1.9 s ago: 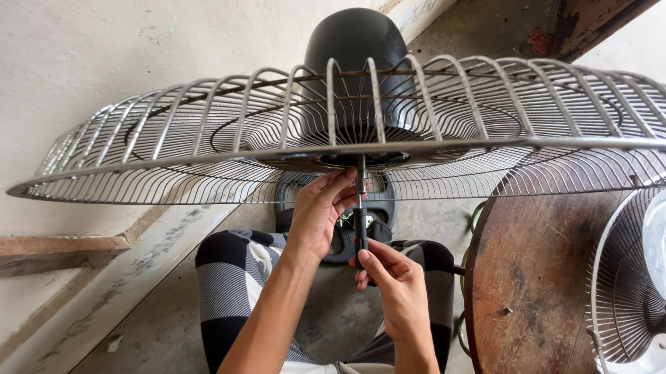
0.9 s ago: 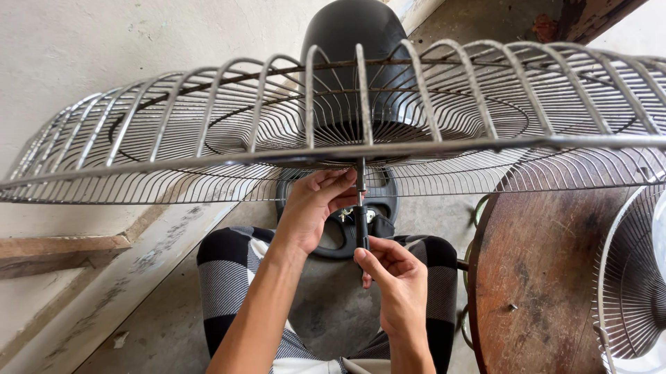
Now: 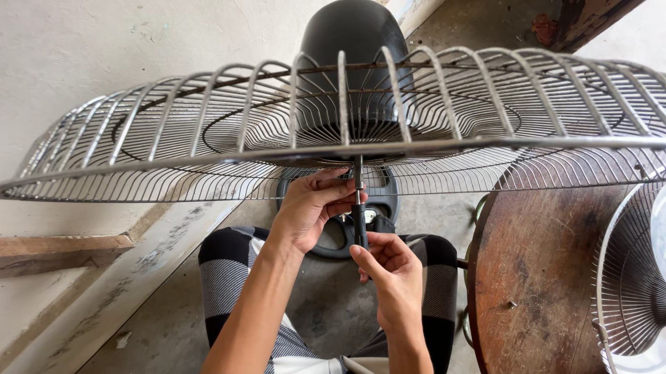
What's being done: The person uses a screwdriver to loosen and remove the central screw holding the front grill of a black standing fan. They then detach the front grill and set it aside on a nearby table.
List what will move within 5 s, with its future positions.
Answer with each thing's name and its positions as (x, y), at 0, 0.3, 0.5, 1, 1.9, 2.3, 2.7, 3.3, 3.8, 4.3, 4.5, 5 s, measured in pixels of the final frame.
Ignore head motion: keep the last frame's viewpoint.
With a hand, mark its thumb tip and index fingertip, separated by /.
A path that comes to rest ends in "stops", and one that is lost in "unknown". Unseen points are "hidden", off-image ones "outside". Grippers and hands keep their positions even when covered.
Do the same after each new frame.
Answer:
left hand: (348, 182)/(350, 172) (345, 183)/(349, 171) (347, 183)/(353, 173) (349, 182)/(355, 174) (350, 183)/(354, 179) (350, 184)/(354, 180) (348, 181)/(354, 176) (344, 170)/(352, 168) (342, 170)/(353, 169) (333, 172)/(339, 168) (337, 168)/(339, 170) (340, 167)/(339, 170)
right hand: (354, 250)/(361, 237) (373, 243)/(352, 237) (370, 245)/(352, 237) (369, 246)/(358, 235) (360, 248)/(360, 235) (372, 241)/(349, 240) (366, 246)/(348, 240) (361, 247)/(352, 237) (356, 249)/(354, 240) (358, 246)/(357, 241) stops

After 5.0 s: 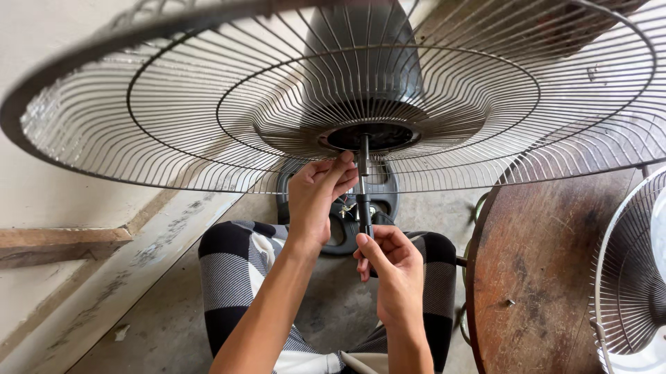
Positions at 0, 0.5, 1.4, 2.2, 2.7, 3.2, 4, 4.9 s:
left hand: (346, 158)/(344, 162) (341, 158)/(338, 167) (348, 156)/(358, 164) (346, 160)/(355, 160) (349, 160)/(361, 162) (352, 177)/(359, 176) (352, 173)/(362, 171) (361, 199)/(361, 188)
right hand: (362, 237)/(364, 233) (371, 239)/(351, 231) (364, 240)/(354, 227) (358, 242)/(359, 225) (353, 243)/(358, 226) (353, 242)/(357, 228) (364, 240)/(348, 233) (358, 242)/(353, 231)

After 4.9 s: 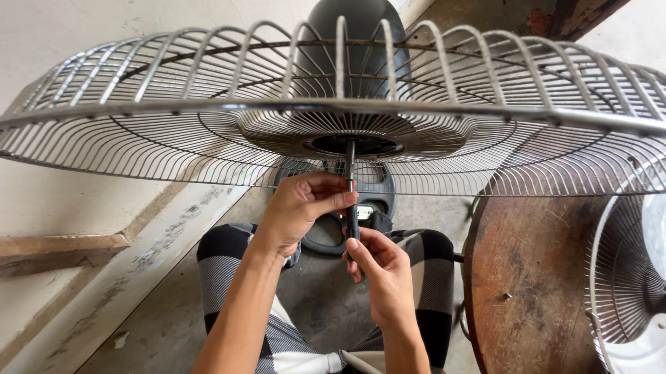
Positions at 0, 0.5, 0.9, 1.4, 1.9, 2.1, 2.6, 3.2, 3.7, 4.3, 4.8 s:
left hand: (351, 199)/(352, 189) (349, 197)/(353, 187) (338, 170)/(349, 174) (335, 167)/(341, 169) (336, 167)/(344, 167) (343, 184)/(349, 183) (353, 202)/(353, 199) (333, 179)/(348, 186) (333, 169)/(335, 171) (339, 161)/(337, 164) (332, 158)/(341, 169)

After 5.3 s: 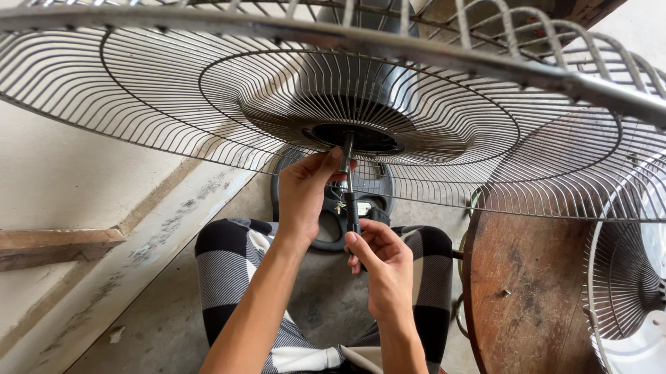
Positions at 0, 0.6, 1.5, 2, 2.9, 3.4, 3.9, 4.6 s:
left hand: (337, 153)/(347, 154) (344, 156)/(352, 157) (357, 169)/(364, 171) (352, 170)/(361, 171) (343, 158)/(344, 156) (341, 155)/(337, 165) (338, 154)/(348, 176) (353, 158)/(358, 161)
right hand: (350, 237)/(351, 224) (347, 237)/(357, 228) (357, 235)/(358, 221) (357, 234)/(356, 221) (356, 234)/(361, 223) stops

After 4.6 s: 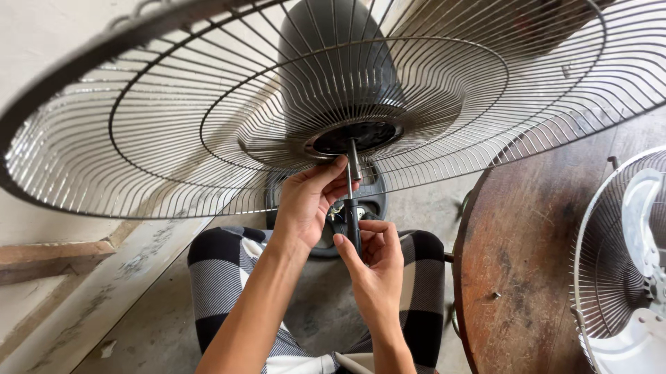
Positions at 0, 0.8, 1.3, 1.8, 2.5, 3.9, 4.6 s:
right hand: (339, 238)/(355, 229) (348, 236)/(357, 221) (347, 235)/(356, 220) (348, 234)/(354, 220) (344, 234)/(358, 219) (353, 235)/(363, 213) (359, 235)/(358, 215)

